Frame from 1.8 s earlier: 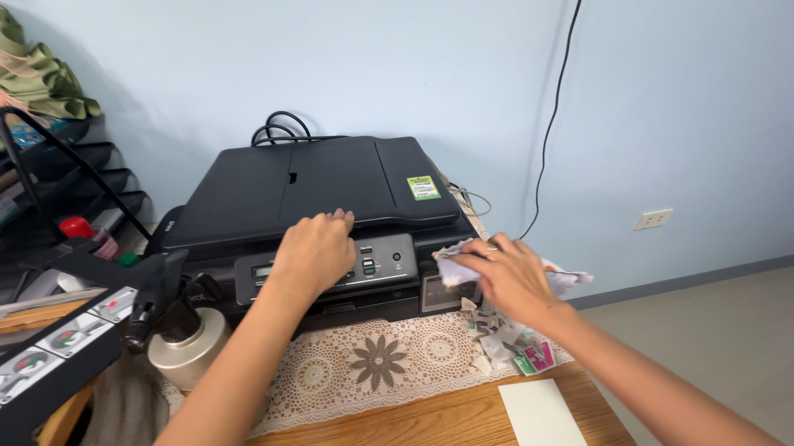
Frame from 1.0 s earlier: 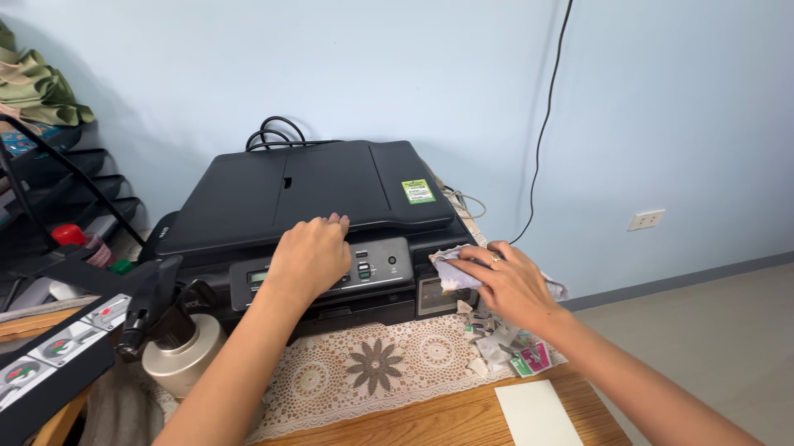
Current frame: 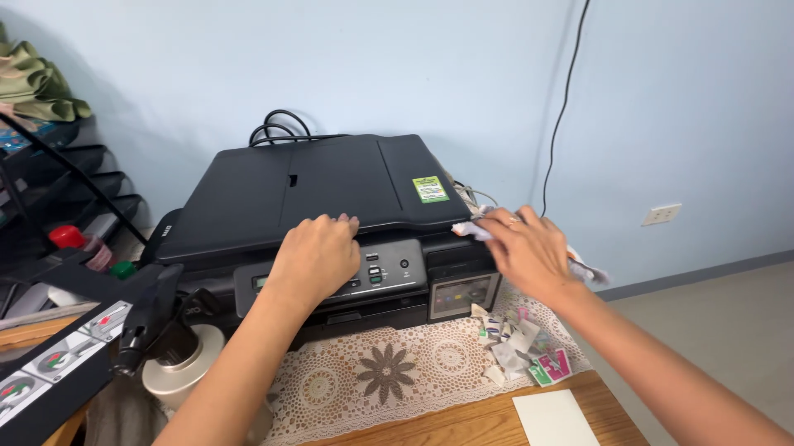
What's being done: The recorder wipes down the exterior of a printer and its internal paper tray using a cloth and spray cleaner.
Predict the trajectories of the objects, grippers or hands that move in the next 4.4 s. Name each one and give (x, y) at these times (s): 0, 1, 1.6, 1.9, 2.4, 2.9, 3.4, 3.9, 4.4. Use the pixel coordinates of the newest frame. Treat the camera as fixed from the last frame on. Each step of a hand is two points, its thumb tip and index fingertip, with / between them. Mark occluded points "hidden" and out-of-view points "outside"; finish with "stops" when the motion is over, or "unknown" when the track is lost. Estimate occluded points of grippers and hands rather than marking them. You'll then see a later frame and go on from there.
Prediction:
lavender patterned cloth: (502, 238) (423, 258) (480, 260) (452, 272) (440, 294) (385, 311) (436, 287) (422, 308) (446, 289)
left hand: (346, 233)/(347, 228) (338, 239)/(352, 217) (333, 242)/(353, 216) (332, 240)/(352, 214) (331, 244)/(351, 213) (329, 238)/(348, 212) (330, 237)/(350, 210) (331, 241)/(352, 209) (329, 240)/(348, 202)
right hand: (488, 240)/(479, 225) (440, 286)/(408, 260) (505, 274)/(473, 264) (468, 288)/(439, 284) (453, 315)/(422, 295) (389, 328)/(365, 309) (457, 309)/(433, 295) (433, 293)/(443, 262) (447, 294)/(434, 268)

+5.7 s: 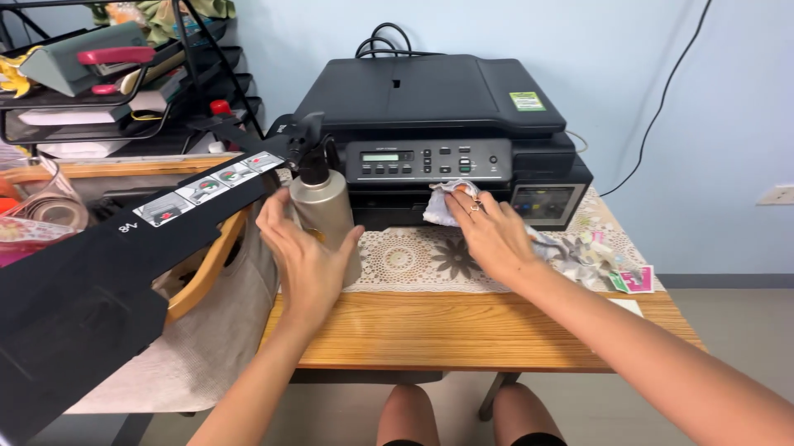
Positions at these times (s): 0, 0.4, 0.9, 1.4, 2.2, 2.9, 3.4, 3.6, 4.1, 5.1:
lavender patterned cloth: (471, 213) (422, 243) (449, 211) (442, 180) (444, 180) (471, 181) (510, 161) (458, 182) (510, 197) (509, 212)
silver spray bottle with black nozzle: (324, 207) (320, 209) (310, 205) stops
left hand: (361, 231)/(286, 194) (355, 227)/(297, 188) (348, 220)/(283, 184) stops
right hand: (474, 229)/(450, 196) (374, 244)/(366, 226) (426, 214)/(397, 191) (409, 184)/(407, 156) (408, 181)/(405, 146) (469, 199)/(448, 171) (500, 184)/(486, 150) (407, 157)/(405, 160) (516, 165)/(513, 153) (457, 240)/(433, 216)

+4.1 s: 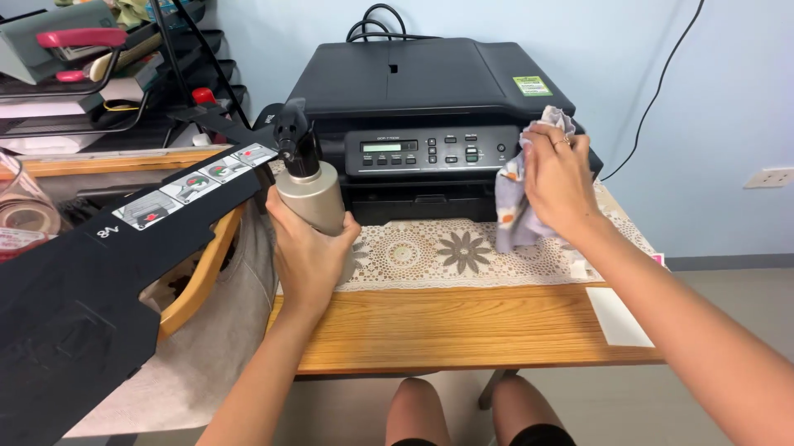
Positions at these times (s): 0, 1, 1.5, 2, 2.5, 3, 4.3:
lavender patterned cloth: (521, 186) (518, 202) (452, 208) (455, 237) (542, 189) (660, 131) (628, 235)
silver spray bottle with black nozzle: (313, 199) (312, 200) (320, 197) (340, 200) (338, 36) (520, 21) (604, 148)
left hand: (351, 215)/(276, 182) (350, 217)/(278, 180) (357, 216)/(283, 179) (366, 214)/(290, 175) (369, 49)/(282, 1) (531, 48)/outside (591, 147)/(566, 141)
right hand: (527, 152)/(524, 140) (463, 232)/(439, 207) (412, 229)/(408, 190) (432, 206)/(422, 208) (515, 125)/(494, 122) (631, 51)/(604, 44) (565, 195)/(590, 165)

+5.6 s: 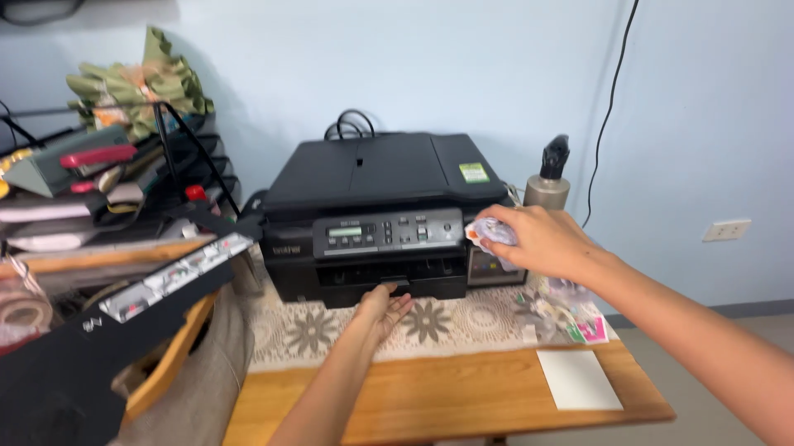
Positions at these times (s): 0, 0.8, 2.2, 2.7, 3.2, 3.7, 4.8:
lavender patterned cloth: (509, 242) (537, 275) (483, 334) (520, 330) (440, 330) (434, 278) (425, 296)
black printer paper tray: (393, 285) (394, 295) (388, 338) (405, 331) (407, 341) stops
left hand: (392, 283)/(396, 286) (332, 286)/(324, 307) (328, 294)/(331, 311) (335, 288)/(333, 299) (327, 278)/(330, 295) (323, 282)/(326, 289) (326, 281)/(328, 284)
right hand: (486, 242)/(483, 221) (452, 286)/(476, 273) (421, 379)/(441, 345) (471, 292)/(484, 262) (404, 362)/(372, 327) (427, 291)/(409, 264) (431, 307)/(395, 284)

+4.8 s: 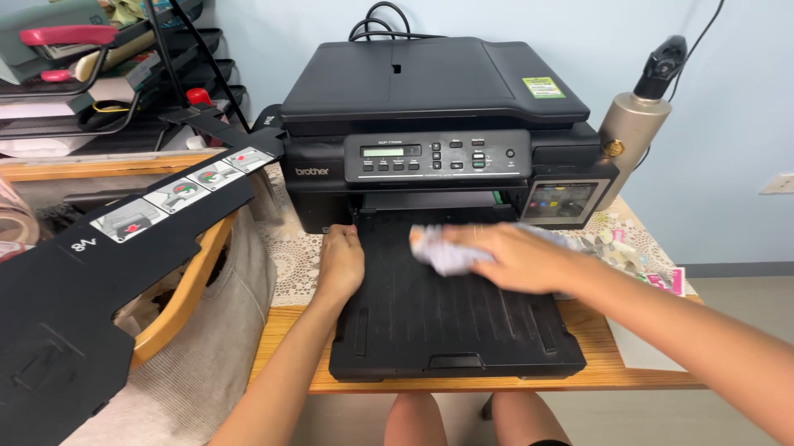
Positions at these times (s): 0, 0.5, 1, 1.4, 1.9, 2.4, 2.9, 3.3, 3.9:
lavender patterned cloth: (471, 250) (463, 240) (479, 234) (487, 232) (470, 227) (471, 225) (453, 224) (450, 227) (447, 227)
right hand: (479, 263)/(436, 234) (456, 257)/(438, 217) (457, 242)/(449, 212) (462, 243)/(455, 218) (446, 238)/(417, 211) (414, 237)/(382, 208) (389, 249)/(368, 220) (391, 249)/(371, 214) (394, 244)/(373, 215)

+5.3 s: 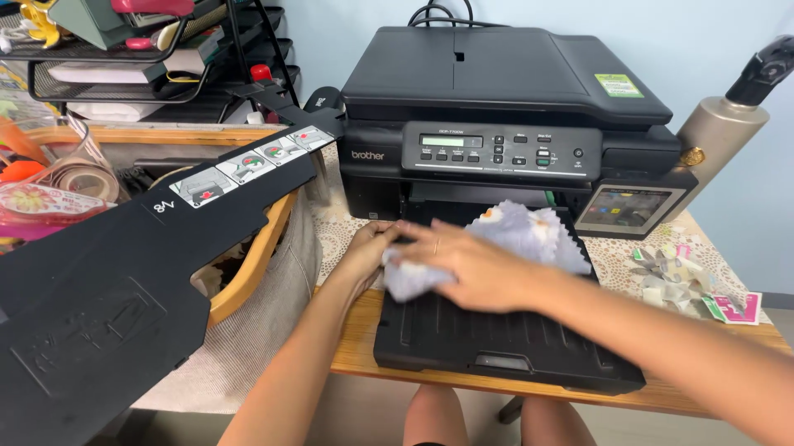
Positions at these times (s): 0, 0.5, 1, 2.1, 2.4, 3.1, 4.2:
lavender patterned cloth: (496, 248) (491, 268) (483, 265) (490, 276) (494, 275) (495, 267) (489, 298)
right hand: (446, 290)/(394, 263) (431, 329)/(400, 315) (424, 326)/(402, 310) (438, 333)/(409, 322) (447, 323)/(422, 320) (456, 326)/(422, 321) (439, 364)/(390, 349)

